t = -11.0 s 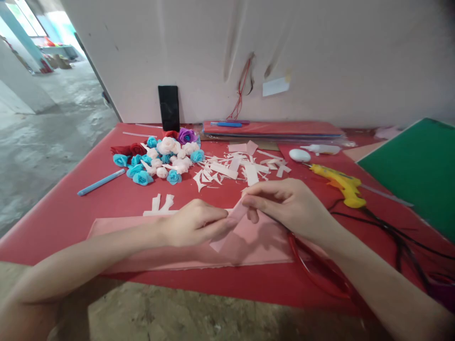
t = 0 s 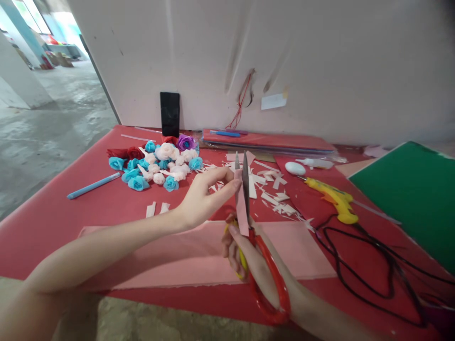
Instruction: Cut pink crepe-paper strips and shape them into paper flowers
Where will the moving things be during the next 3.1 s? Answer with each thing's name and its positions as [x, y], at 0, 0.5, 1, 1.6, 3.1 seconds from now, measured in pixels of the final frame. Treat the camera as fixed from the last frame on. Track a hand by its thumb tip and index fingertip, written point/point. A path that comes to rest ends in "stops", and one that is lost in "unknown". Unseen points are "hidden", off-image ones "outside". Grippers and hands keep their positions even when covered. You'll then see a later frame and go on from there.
scissors with red and yellow handles: [248, 232] [248, 231] [249, 226] [257, 200] [297, 196]
narrow pink crepe-paper strip: [242, 204] [242, 206] [239, 201] [234, 185] [242, 180]
left hand: [240, 181]/[227, 196] [242, 183]/[229, 197] [243, 182]/[228, 196] [229, 166]/[223, 181] [253, 200]/[264, 196]
right hand: [229, 231]/[222, 236] [228, 227]/[223, 239] [228, 225]/[225, 243] [241, 199]/[241, 224] [251, 209]/[260, 201]

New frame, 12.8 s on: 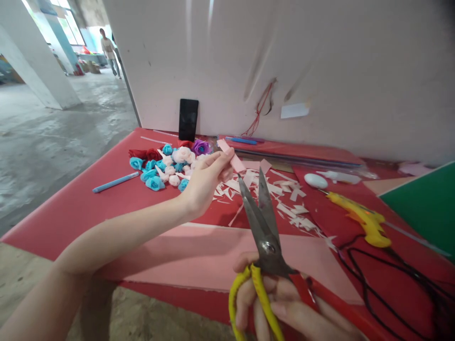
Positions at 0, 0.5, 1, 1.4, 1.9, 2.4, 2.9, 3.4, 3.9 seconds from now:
scissors with red and yellow handles: hidden hidden [332, 231] [346, 210] [350, 216] [361, 215] [367, 214] [344, 216] [373, 221]
narrow pink crepe-paper strip: [231, 155] [230, 157] [245, 175] [272, 216] [282, 230] [285, 235] [288, 237] [286, 238] [299, 241]
left hand: [231, 149]/[225, 168] [231, 149]/[224, 171] [249, 173]/[234, 192] [271, 230]/[247, 237] [273, 241]/[252, 246] [279, 240]/[254, 245] [267, 232]/[250, 243] [266, 229]/[249, 241] [285, 250]/[257, 255]

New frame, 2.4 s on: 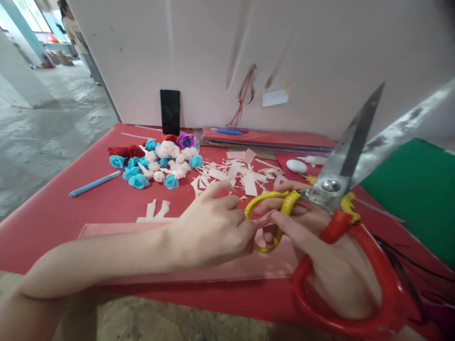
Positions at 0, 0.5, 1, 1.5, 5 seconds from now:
scissors with red and yellow handles: [330, 195] [335, 193] [316, 198] [340, 199] [288, 222]
narrow pink crepe-paper strip: [264, 222] [266, 223] [265, 224] [276, 226] [230, 165]
left hand: [259, 227]/[237, 234] [248, 220]/[233, 233] [247, 218]/[232, 230] [264, 236]/[239, 243] [206, 151]/[222, 155]
right hand: [263, 206]/[269, 218] [269, 213]/[274, 217] [259, 216]/[270, 197] [272, 221]/[280, 198] [319, 241]/[326, 311]

